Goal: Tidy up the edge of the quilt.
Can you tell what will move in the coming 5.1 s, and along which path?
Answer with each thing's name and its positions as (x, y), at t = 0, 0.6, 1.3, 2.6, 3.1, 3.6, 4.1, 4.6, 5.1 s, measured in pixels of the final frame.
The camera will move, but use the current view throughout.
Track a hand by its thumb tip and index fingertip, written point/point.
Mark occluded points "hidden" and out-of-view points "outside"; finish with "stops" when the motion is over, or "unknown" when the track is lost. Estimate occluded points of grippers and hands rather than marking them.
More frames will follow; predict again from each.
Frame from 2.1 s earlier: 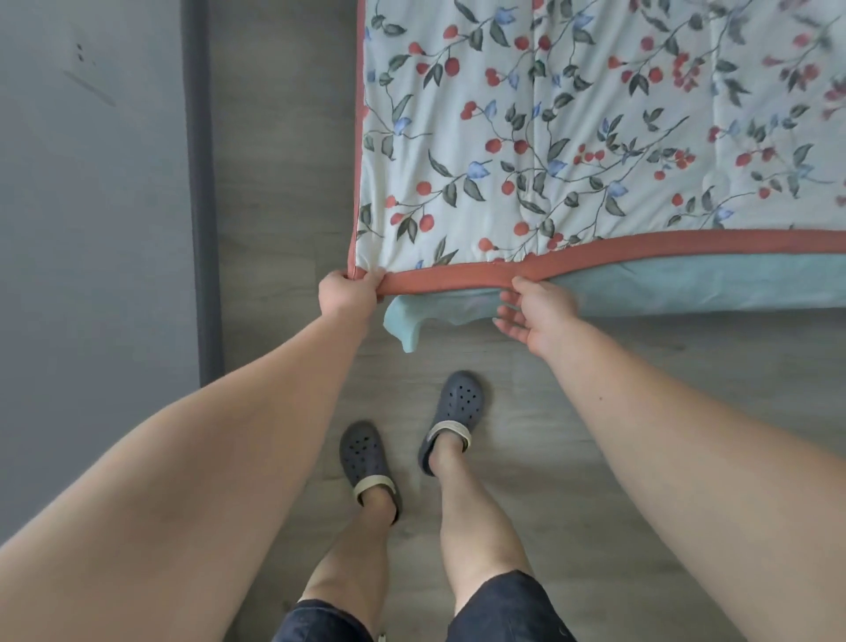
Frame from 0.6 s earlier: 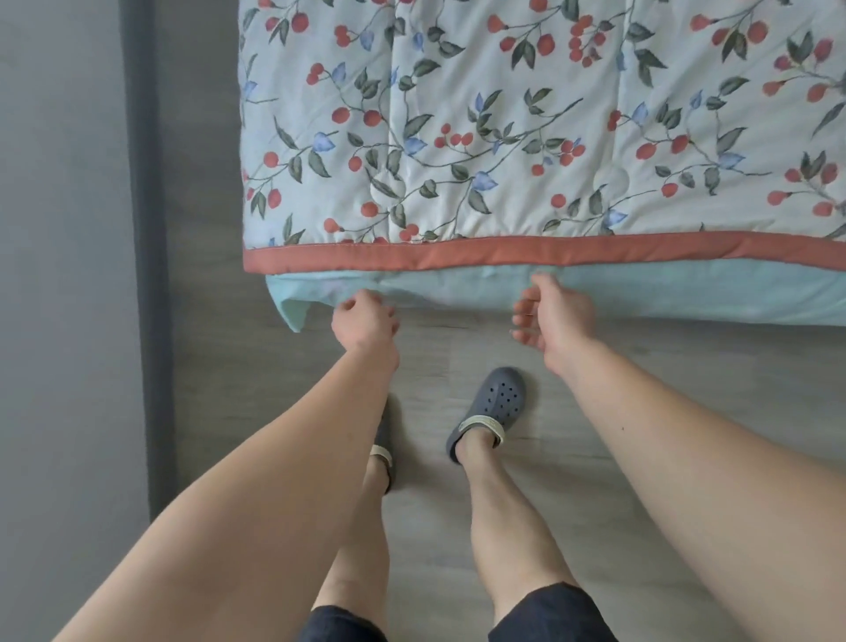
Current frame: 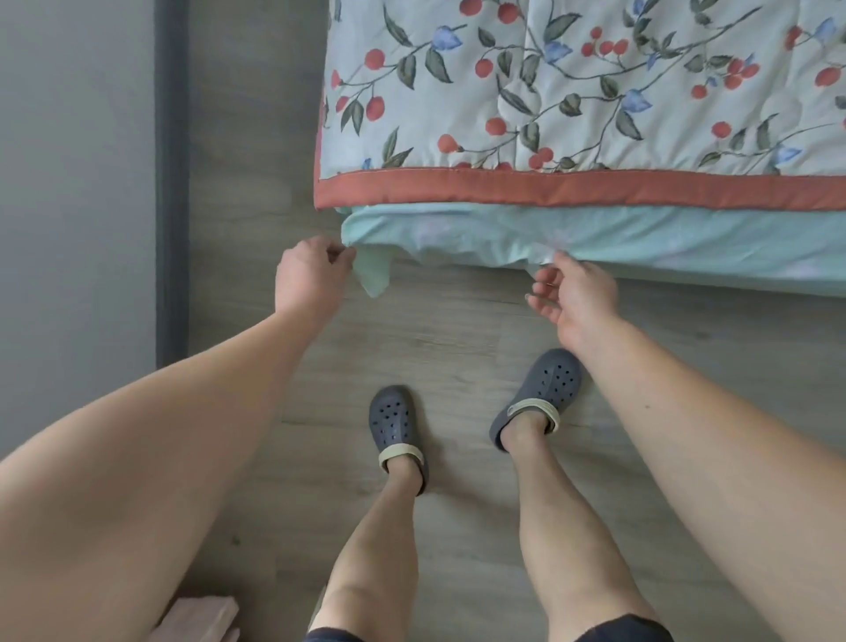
floral quilt with coral trim: (582, 93) (582, 93) (582, 93) (675, 77) (726, 53) (824, 100) outside outside outside
light teal bed sheet: (595, 238) (636, 244) (736, 242) (837, 266) (837, 266) (837, 266) (728, 272) (702, 271) (757, 281)
left hand: (347, 249)/(343, 253) (400, 293)/(398, 302) (604, 216)/(601, 234) (572, 192)/(563, 211) (669, 204)/(649, 223) (808, 229)/(786, 240) (759, 292)/(762, 275) (824, 305)/(823, 304) outside
right hand: (554, 256)/(547, 264) (599, 285)/(596, 289) (724, 261)/(714, 287) (718, 217)/(703, 225) (790, 208)/(770, 216) outside outside outside outside

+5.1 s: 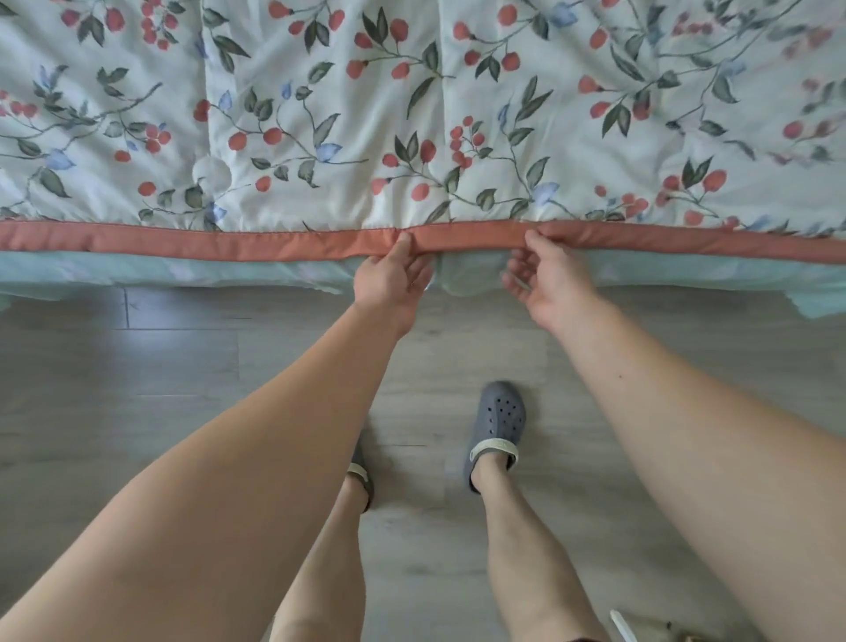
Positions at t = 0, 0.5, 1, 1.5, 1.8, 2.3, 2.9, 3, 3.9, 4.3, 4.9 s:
floral quilt with coral trim: (423, 119) (520, 129) (586, 139) (586, 139) (586, 139) (708, 145) (828, 154) (836, 144) outside outside outside
light teal bed sheet: (456, 271) (456, 271) (525, 281) (500, 283) (551, 286) (635, 283) (724, 289) (743, 290) outside (843, 279) outside
left hand: (410, 239)/(416, 247) (491, 252)/(487, 260) (549, 288)/(551, 284) (542, 320)/(526, 303) (566, 299)/(557, 292) (687, 263)/(677, 270) (829, 247)/(820, 251) outside/(839, 253) outside outside outside
right hand: (523, 237)/(520, 244) (617, 261)/(608, 260) (656, 282)/(658, 289) (662, 289)/(658, 307) (696, 288)/(695, 290) (773, 291)/(766, 301) outside/(844, 299) outside outside outside outside

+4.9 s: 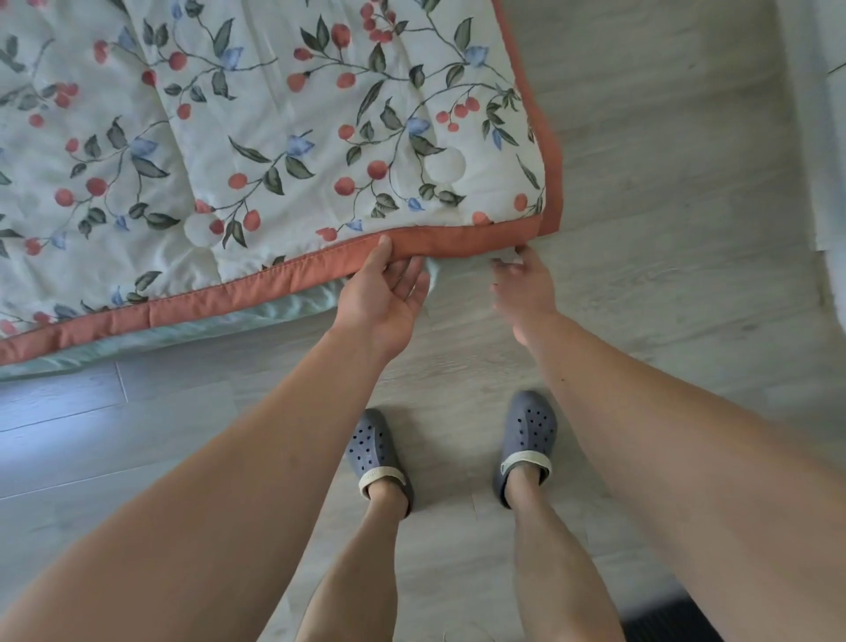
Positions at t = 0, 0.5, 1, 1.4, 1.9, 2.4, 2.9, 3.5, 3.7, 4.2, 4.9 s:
floral quilt with coral trim: (258, 146) (268, 147) (273, 144) (194, 104) (156, 11) (248, 69) outside outside outside outside outside
light teal bed sheet: (238, 322) outside stops
left hand: (395, 241)/(404, 242) (412, 260)/(416, 264) (426, 272)/(438, 273) (401, 247)/(394, 234) (456, 182)/(428, 164) (495, 80)/(434, 43) outside outside outside outside outside
right hand: (499, 261)/(501, 248) (565, 201)/(549, 217) (591, 245)/(591, 241) (466, 227)/(456, 180) (559, 176)/(553, 193) (503, 48)/(498, 71) outside outside outside outside outside

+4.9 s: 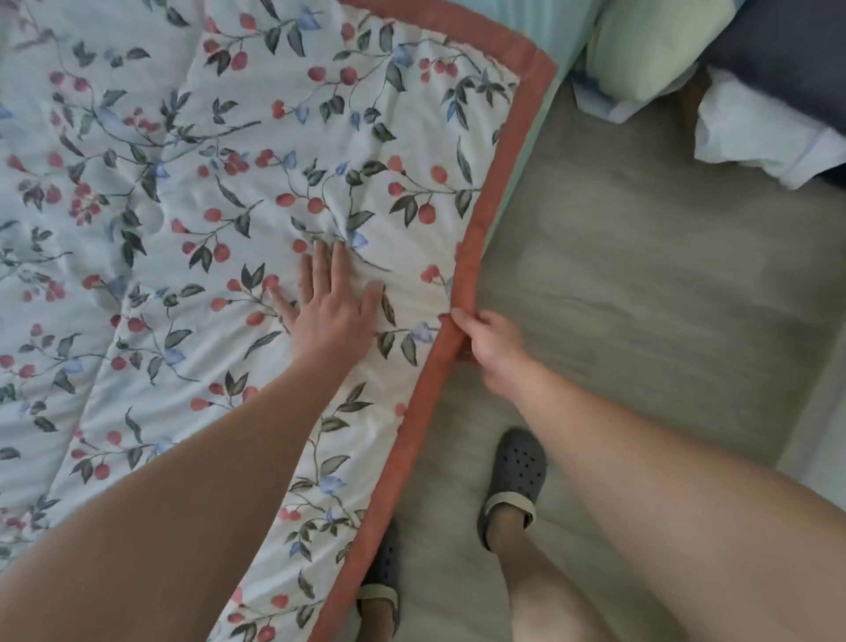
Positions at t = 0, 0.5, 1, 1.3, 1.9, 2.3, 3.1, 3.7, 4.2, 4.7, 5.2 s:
floral quilt with coral trim: (231, 298) (254, 220) (226, 194) (219, 212) (30, 250) outside (173, 284) (164, 270) (212, 270) (244, 266) (275, 266)
left hand: (373, 281)/(336, 244) (416, 120)/(377, 84) (475, 51)/(441, 13) (480, 52)/(447, 16) outside outside outside/(165, 13) outside/(167, 3) outside outside/(341, 22) (518, 54)/(439, 52)
right hand: (452, 313)/(443, 320) (504, 214)/(500, 226) (571, 65)/(568, 79) (578, 68)/(574, 81) outside outside outside outside outside outside/(362, 13) (499, 42)/(508, 44)

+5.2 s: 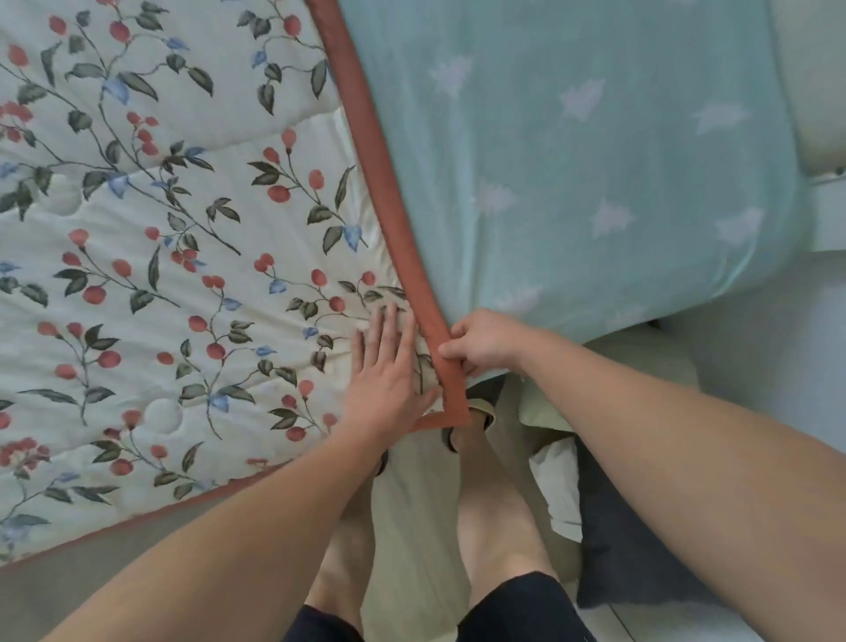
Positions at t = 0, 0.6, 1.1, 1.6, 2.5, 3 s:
floral quilt with coral trim: (185, 245) (168, 56) stops
light teal bed sheet: (575, 159) (590, 103) (577, 140) (540, 84) (553, 148) (557, 149)
left hand: (441, 380)/(406, 314) (442, 13)/outside (606, 16)/outside (751, 120)/(728, 86) (682, 356)/(670, 301) (551, 294)/(525, 244)
right hand: (442, 356)/(444, 364) (478, 85)/(496, 32) (650, 80)/(677, 28) (729, 185)/(772, 149) (675, 252)/(702, 210) (665, 264)/(688, 221)

